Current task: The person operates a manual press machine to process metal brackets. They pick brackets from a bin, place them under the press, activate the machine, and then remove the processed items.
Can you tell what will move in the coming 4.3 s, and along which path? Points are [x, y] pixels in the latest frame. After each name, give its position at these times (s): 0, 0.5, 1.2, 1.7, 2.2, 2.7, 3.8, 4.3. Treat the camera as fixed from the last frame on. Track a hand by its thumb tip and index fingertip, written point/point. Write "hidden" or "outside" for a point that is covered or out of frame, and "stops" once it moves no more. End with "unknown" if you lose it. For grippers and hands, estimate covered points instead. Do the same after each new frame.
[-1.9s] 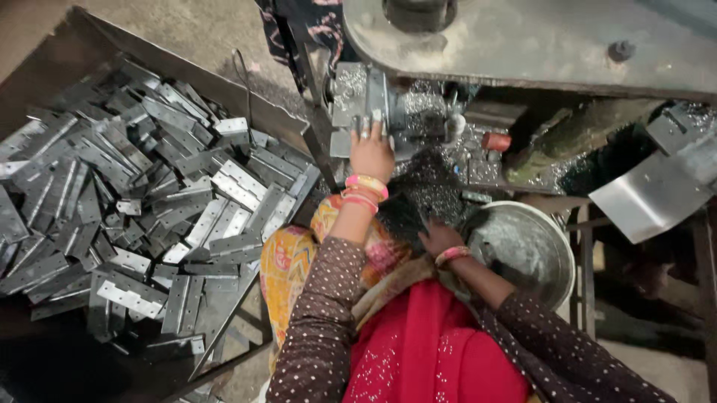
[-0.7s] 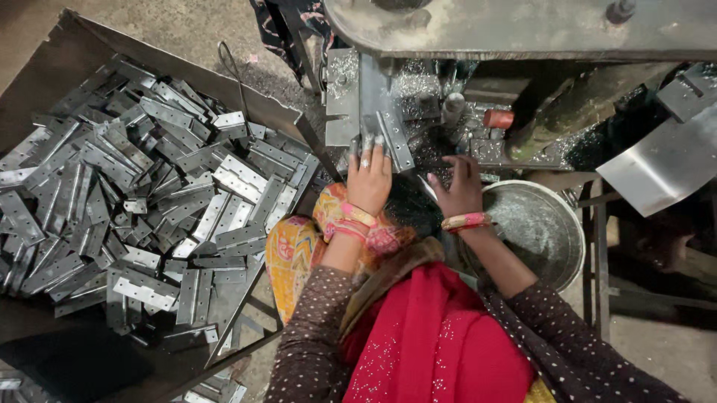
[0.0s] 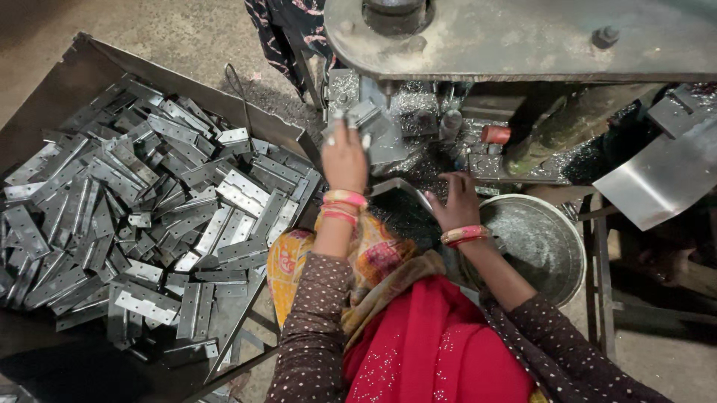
steel hinge bracket: [356, 121] [377, 129] [376, 123] [373, 118] [371, 103] [373, 97] [374, 86] [374, 86]
steel hinge bracket: [242, 252] [242, 252] [242, 252] [242, 252] [242, 252] [242, 252] [216, 259] [292, 153]
bent metal press lever: [422, 199] [423, 197] [426, 208] [426, 219] [426, 214] [427, 218] [443, 190] [426, 197]
left hand: [367, 141]/[351, 127] [388, 168]/[379, 161] [380, 159]/[375, 156] [380, 154]/[375, 145] [387, 137]/[381, 130] [381, 126]/[378, 127] [244, 251]/[247, 241] [293, 178]/[296, 162]
right hand: [428, 195]/[444, 176] [430, 195]/[443, 177] [414, 224]/[428, 202] [414, 227]/[428, 215] [417, 229]/[424, 211] [420, 226]/[429, 210] [436, 208]/[452, 192] [420, 215]/[438, 201]

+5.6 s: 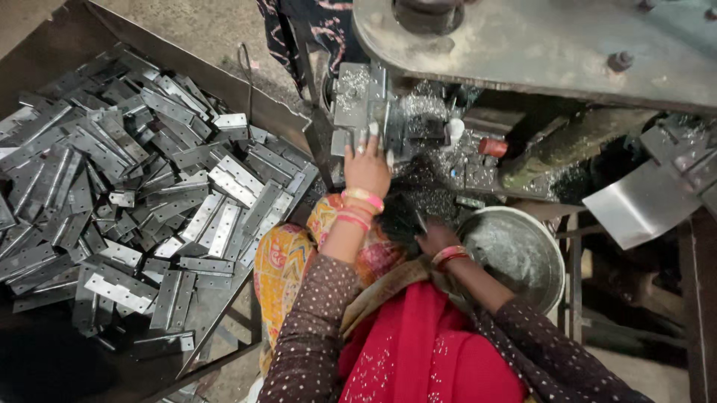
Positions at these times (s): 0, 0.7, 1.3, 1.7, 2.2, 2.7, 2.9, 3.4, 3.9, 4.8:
steel hinge bracket: [382, 125] [382, 118] [381, 114] [382, 98] [381, 95] [380, 95] [380, 96] [379, 102] [405, 157] [366, 130]
bent metal press lever: [419, 218] [421, 218] [420, 220] [419, 220] [422, 208] [419, 215] [420, 205] stops
left hand: [389, 156]/[380, 150] [389, 148]/[381, 147] [386, 150]/[376, 141] [395, 131]/[385, 121] [389, 127]/[383, 123] [386, 126]/[382, 124] [383, 125]/[380, 124] [383, 143]/[379, 140] [396, 176]/[394, 169] [370, 155]/[359, 146]
right hand: [410, 231]/[425, 219] [411, 228]/[424, 211] [410, 233]/[423, 217] [410, 227]/[424, 219] [410, 225]/[428, 216] [409, 229]/[422, 220] [411, 223]/[426, 209] [418, 209]/[434, 194] [431, 197]/[446, 182] [429, 199]/[443, 186]

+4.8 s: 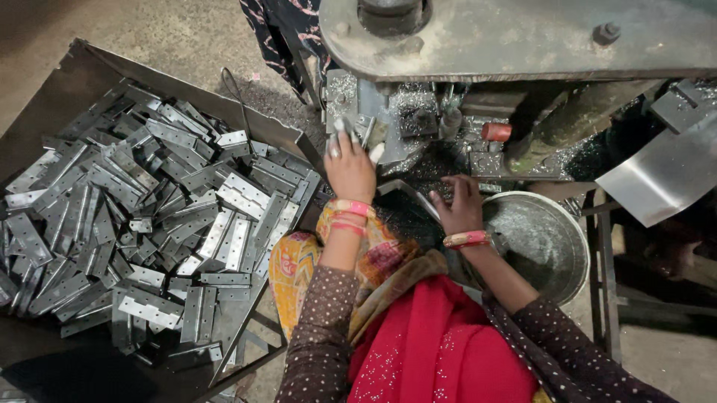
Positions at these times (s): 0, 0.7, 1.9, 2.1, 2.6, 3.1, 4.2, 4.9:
steel hinge bracket: [361, 132] [376, 126] [374, 104] [373, 105] [370, 100] [369, 90] stops
steel hinge bracket: hidden hidden hidden hidden hidden [274, 215] [294, 174] [381, 148]
bent metal press lever: [425, 203] [425, 215] [426, 215] [426, 216] [426, 217] [442, 191] [428, 197] [426, 198]
left hand: [369, 156]/[357, 148] [380, 155]/[374, 154] [387, 135]/[381, 130] [389, 143]/[380, 142] [389, 128]/[381, 128] [301, 205]/[298, 197] [289, 191]/[289, 183] [390, 179]/[382, 162]
right hand: [433, 194]/[447, 179] [422, 230]/[431, 210] [423, 225]/[434, 214] [419, 227]/[428, 213] [416, 227]/[417, 202] [436, 211]/[457, 194] [425, 218]/[443, 204] [422, 219]/[437, 203]

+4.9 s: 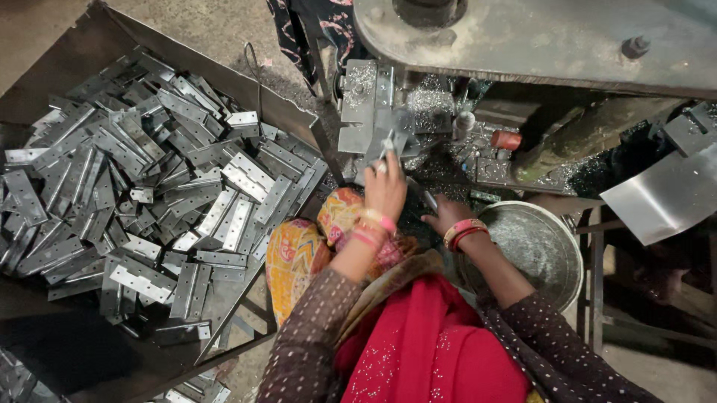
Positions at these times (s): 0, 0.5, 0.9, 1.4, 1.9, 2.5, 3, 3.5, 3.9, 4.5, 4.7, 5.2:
steel hinge bracket: [391, 143] [391, 131] [390, 116] [391, 111] [389, 106] [389, 106] [391, 89] [389, 91] [388, 93] [414, 157] [388, 124] [383, 134]
bent metal press lever: [429, 198] [431, 200] [429, 216] [430, 198] [431, 204] [429, 217] [430, 215] [431, 206] [431, 210] [433, 201] [429, 200] [427, 196]
left hand: [396, 175]/[390, 157] [403, 167]/[396, 158] [396, 147]/[386, 146] [400, 131]/[389, 129] [395, 135]/[385, 123] [395, 144]/[388, 142] [403, 134]/[395, 124] [400, 117]/[393, 120] [397, 119]/[389, 122] [403, 167]/[402, 162] [393, 145]/[390, 137] [395, 166]/[381, 156]
right hand: [423, 219]/[439, 205] [423, 220]/[440, 203] [421, 224]/[425, 202] [422, 219]/[436, 204] [420, 218]/[435, 201] [419, 222]/[430, 211] [424, 221]/[439, 212] [423, 221]/[438, 209] [423, 223]/[439, 213] [441, 191]/[455, 176] [436, 193]/[453, 179] [434, 195]/[447, 181]

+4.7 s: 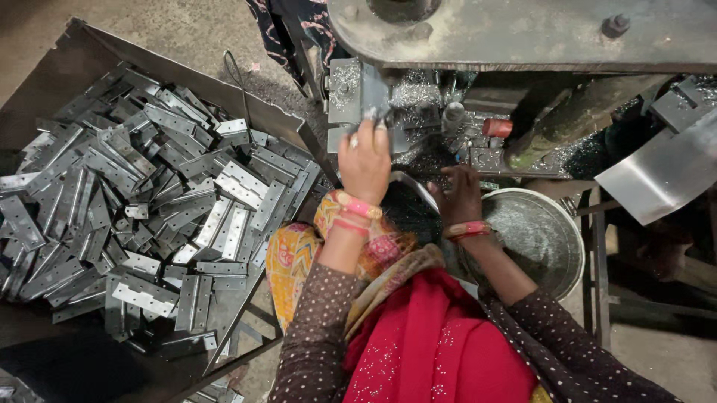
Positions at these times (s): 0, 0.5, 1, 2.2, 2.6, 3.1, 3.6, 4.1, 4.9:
steel hinge bracket: [376, 121] [373, 131] [378, 115] [378, 94] [374, 91] [373, 81] [377, 85] [376, 86] [374, 76]
bent metal press lever: [425, 194] [423, 191] [427, 208] [426, 210] [427, 195] [429, 198] [430, 196] [428, 211] [442, 184]
left hand: [383, 142]/[379, 134] [388, 163]/[373, 154] [385, 150]/[378, 146] [393, 128]/[386, 124] [388, 120]/[380, 120] [385, 115]/[376, 115] [388, 115]/[383, 117] [386, 117]/[378, 115] [268, 201]/[266, 186]
right hand: [431, 187]/[447, 171] [429, 188]/[441, 173] [419, 225]/[435, 206] [421, 217]/[434, 209] [416, 217]/[432, 202] [420, 215]/[436, 199] [425, 218]/[442, 203] [417, 217]/[430, 207] [434, 204]/[454, 189]

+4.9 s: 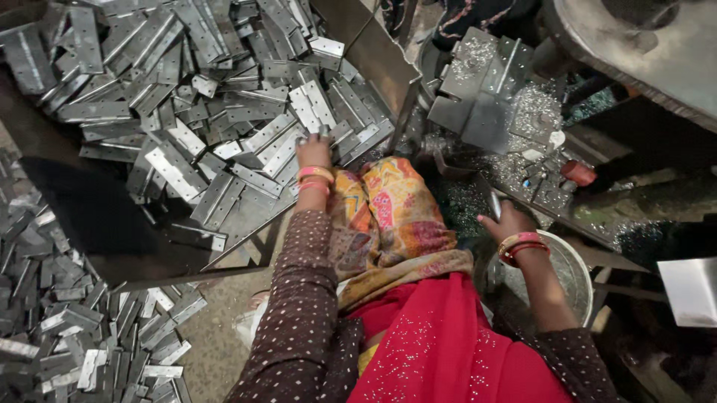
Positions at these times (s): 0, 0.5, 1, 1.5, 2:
steel hinge bracket: [327, 139] [314, 136] [461, 113] [476, 109] [481, 106]
bent metal press lever: [493, 201] [486, 202] [477, 202] [477, 204] [475, 212]
left hand: [324, 137]/[328, 122] [311, 129]/[314, 124] [457, 139]/[449, 109] [479, 138]/[465, 121] [471, 140]/[471, 122]
right hand: [477, 216]/[500, 210] [472, 218]/[494, 211] [464, 218]/[485, 211] [461, 218]/[483, 210] [462, 224]/[478, 214]

